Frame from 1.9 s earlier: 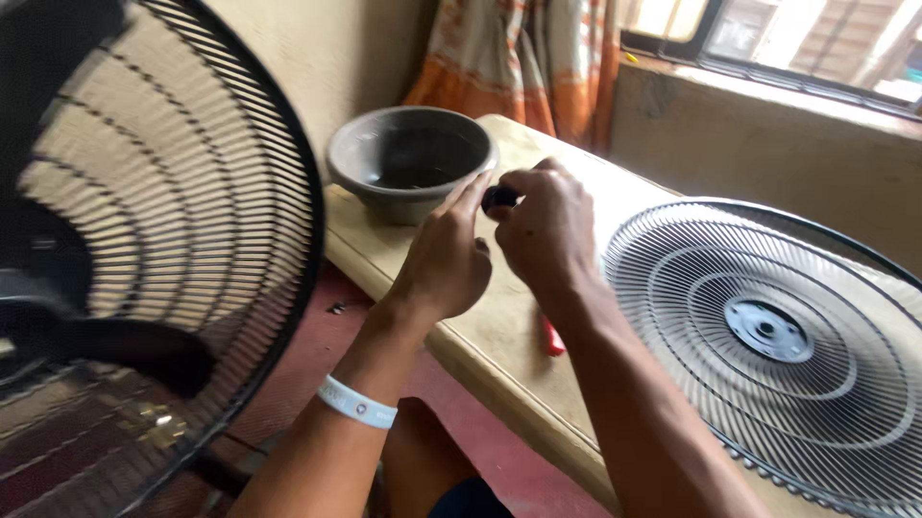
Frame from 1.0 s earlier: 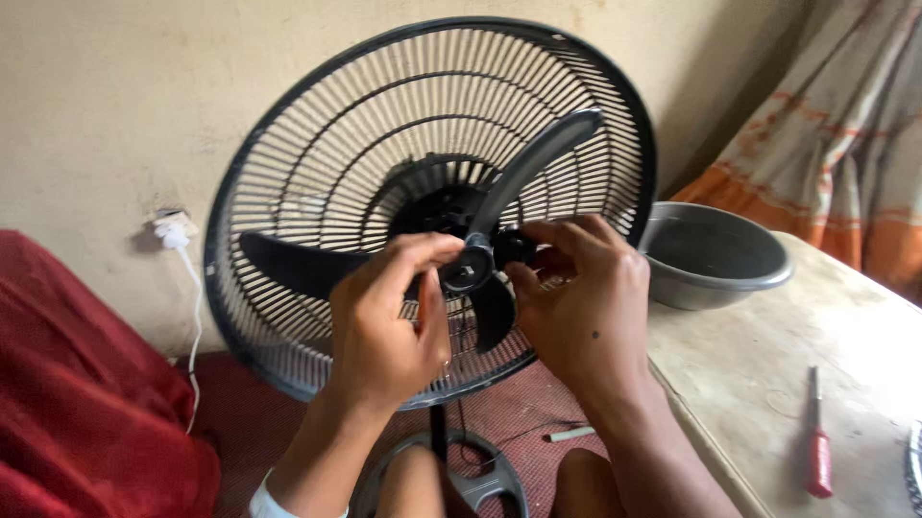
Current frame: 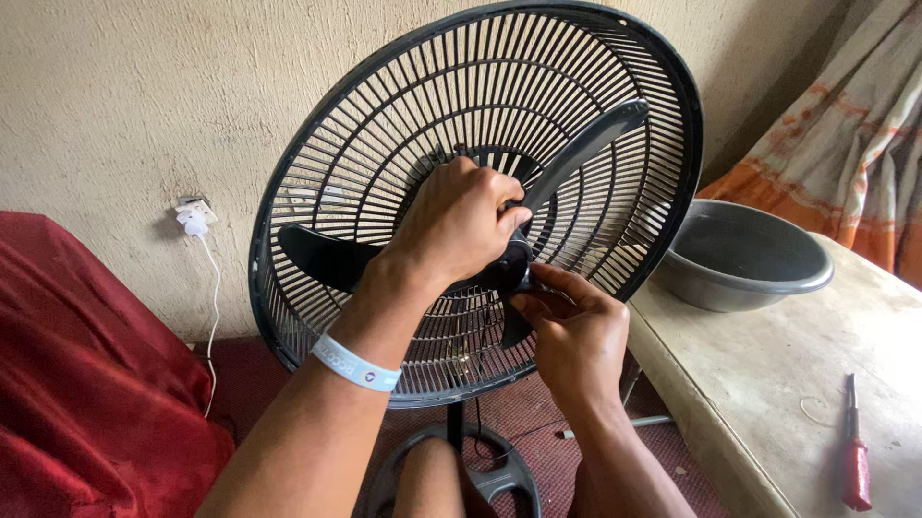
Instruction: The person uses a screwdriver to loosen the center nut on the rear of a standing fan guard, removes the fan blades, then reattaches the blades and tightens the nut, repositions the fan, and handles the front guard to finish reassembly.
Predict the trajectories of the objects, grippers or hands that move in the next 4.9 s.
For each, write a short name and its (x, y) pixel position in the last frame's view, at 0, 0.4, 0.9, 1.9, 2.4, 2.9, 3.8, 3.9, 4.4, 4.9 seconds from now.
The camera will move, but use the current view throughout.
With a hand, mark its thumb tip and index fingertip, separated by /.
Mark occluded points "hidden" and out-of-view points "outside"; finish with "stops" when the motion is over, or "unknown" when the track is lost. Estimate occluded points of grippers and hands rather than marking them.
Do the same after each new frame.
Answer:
small black blade nut: (519, 273) (513, 271) (500, 264) (496, 256) (498, 258) (500, 259) (500, 260) (499, 260) stops
left hand: (528, 212)/(521, 201) (527, 208)/(516, 196) (516, 210)/(505, 198) (507, 206)/(501, 191) (510, 210)/(504, 191) (510, 212)/(502, 194) (508, 207)/(503, 191) (509, 208)/(502, 192) (508, 207)/(498, 188) (505, 206)/(495, 188)
right hand: (521, 300)/(531, 266) (512, 294)/(526, 267) (499, 288)/(512, 262) (478, 285)/(488, 261) (498, 283)/(502, 254) (485, 277)/(518, 268) (493, 286)/(516, 247) (483, 272)/(529, 259) (484, 279)/(521, 262) (485, 276)/(511, 260)

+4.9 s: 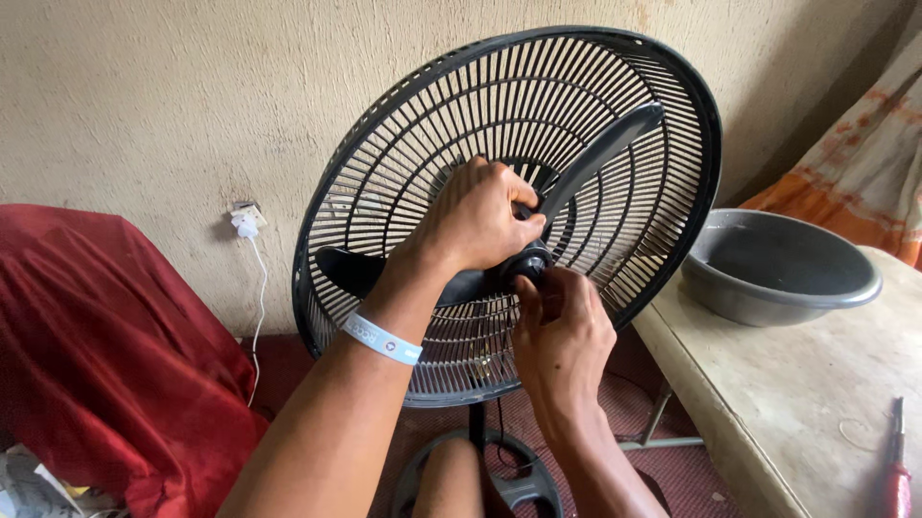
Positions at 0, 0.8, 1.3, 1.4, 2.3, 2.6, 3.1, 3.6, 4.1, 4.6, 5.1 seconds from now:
black standing fan: (504, 216) (504, 213) (504, 213) (505, 214) (505, 218) (505, 220) (503, 226) (500, 229) (497, 225) (490, 225) (485, 229)
left hand: (543, 220)/(534, 202) (539, 219)/(532, 202) (538, 216)/(531, 198) (538, 217)/(531, 199) (538, 215)/(530, 198) (535, 213)/(525, 198) (544, 214)/(515, 231) (545, 219)/(520, 236) (540, 219)/(518, 237) (532, 221)/(512, 237) (532, 223)/(503, 239)
right hand: (522, 287)/(548, 272) (521, 287)/(535, 262) (520, 290)/(537, 256) (515, 286)/(562, 262) (519, 274)/(536, 273) (529, 273)/(545, 264) (518, 283)/(534, 281) (520, 276)/(544, 287) (515, 283)/(535, 289) (520, 293)/(524, 288) (519, 290)/(513, 291)

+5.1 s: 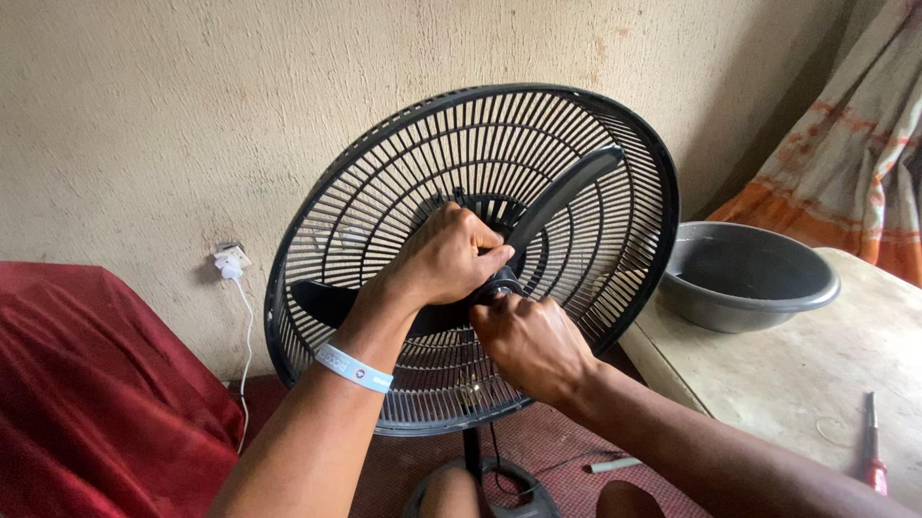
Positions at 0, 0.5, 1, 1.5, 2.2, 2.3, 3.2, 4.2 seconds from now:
small black blade nut: (500, 292) (497, 293) (552, 301) (629, 311) stops
black standing fan: (471, 256) (470, 250) (448, 262) stops
left hand: (507, 251)/(480, 267) (502, 254)/(485, 270) (521, 249)/(538, 190) (871, 379)/outside outside outside outside (768, 209)/(798, 196)
right hand: (500, 314)/(494, 315) (513, 327)/(489, 289) (578, 293)/(573, 283) outside outside outside outside outside

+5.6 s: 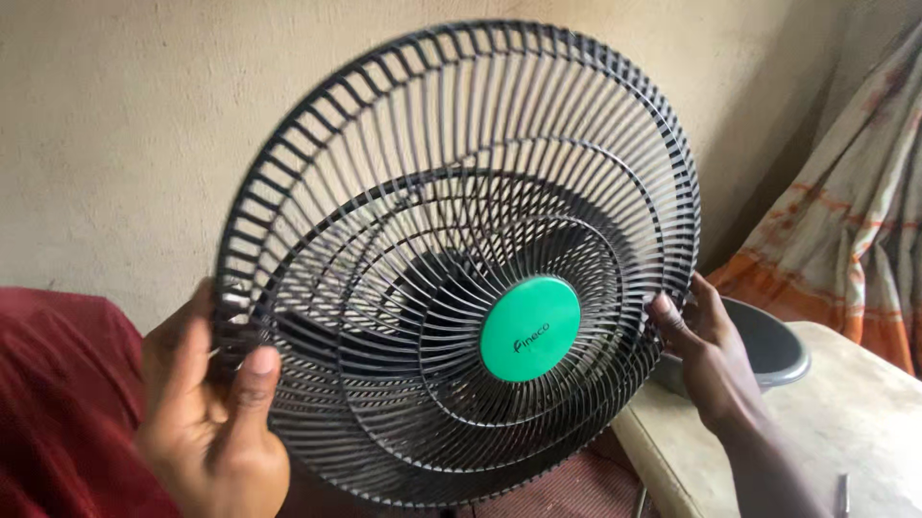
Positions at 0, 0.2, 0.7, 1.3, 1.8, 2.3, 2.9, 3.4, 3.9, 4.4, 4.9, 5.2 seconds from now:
front fan guard with green badge: (497, 295) (486, 334) (479, 356) (493, 363) (487, 370) (491, 372) (487, 373) (472, 377) (471, 372) (465, 377) (452, 386) (443, 389)
left hand: (270, 344)/(215, 284) (262, 379)/(220, 322) (209, 407)/(166, 333) (243, 406)/(199, 336) (224, 409)/(195, 341) (229, 404)/(201, 350) (234, 382)/(204, 345) (279, 351)/(214, 284) (434, 189)/(404, 153) (530, 202)/(468, 165) (656, 308)/(653, 280) (656, 288)/(650, 289)
right hand: (662, 299)/(675, 272) (636, 336)/(646, 311) (623, 372)/(647, 348) (626, 383)/(640, 360) (617, 401)/(657, 351) (619, 396)/(652, 338) (613, 400)/(656, 344) (607, 406)/(664, 357) (610, 399)/(666, 346) (605, 403)/(657, 348) (605, 416)/(674, 372) (602, 422)/(659, 383)

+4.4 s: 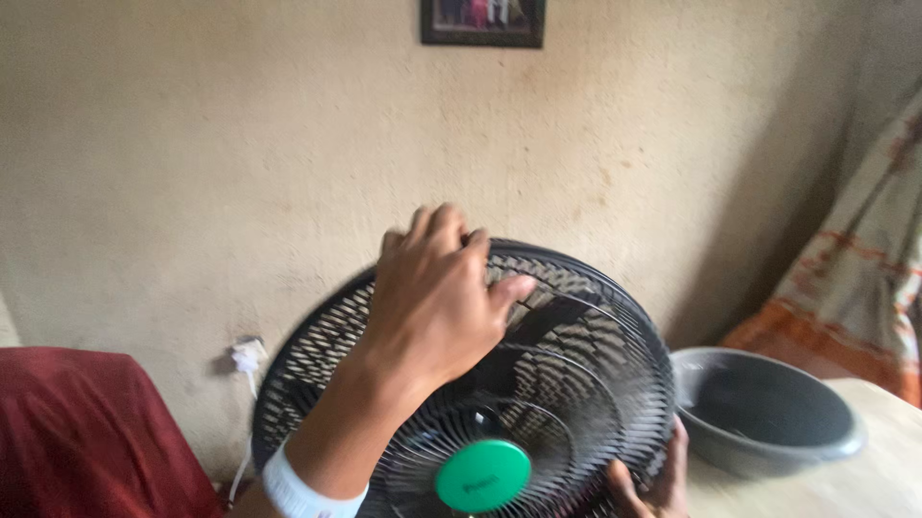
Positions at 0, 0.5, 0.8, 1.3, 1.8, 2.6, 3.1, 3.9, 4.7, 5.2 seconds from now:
front fan guard with green badge: (480, 429) (472, 437) (464, 440) (458, 435) (467, 436) (471, 442) (485, 432) (492, 423) (497, 419) (473, 441)
black standing fan: (461, 386) (461, 386) (461, 386) (461, 386) (461, 386) (461, 386) (474, 375) (471, 370) (477, 369) (456, 394)
left hand: (528, 284)/(478, 252) (645, 368)/(643, 342) (644, 349)/(641, 350) (650, 351)/(641, 357) (632, 347)/(632, 336) (624, 341)/(599, 280) (383, 358)/(336, 285) (252, 484)/(283, 478) (278, 500)/(301, 491) (261, 474)/(201, 435)
right hand: (611, 454)/(660, 401) (610, 467)/(673, 425) (607, 473)/(661, 436) (645, 466)/(662, 438) (634, 419)/(677, 380) (678, 406)/(705, 385) (664, 422)/(677, 389) (646, 460)/(674, 434) (649, 462)/(683, 441) (726, 423)/(759, 366)

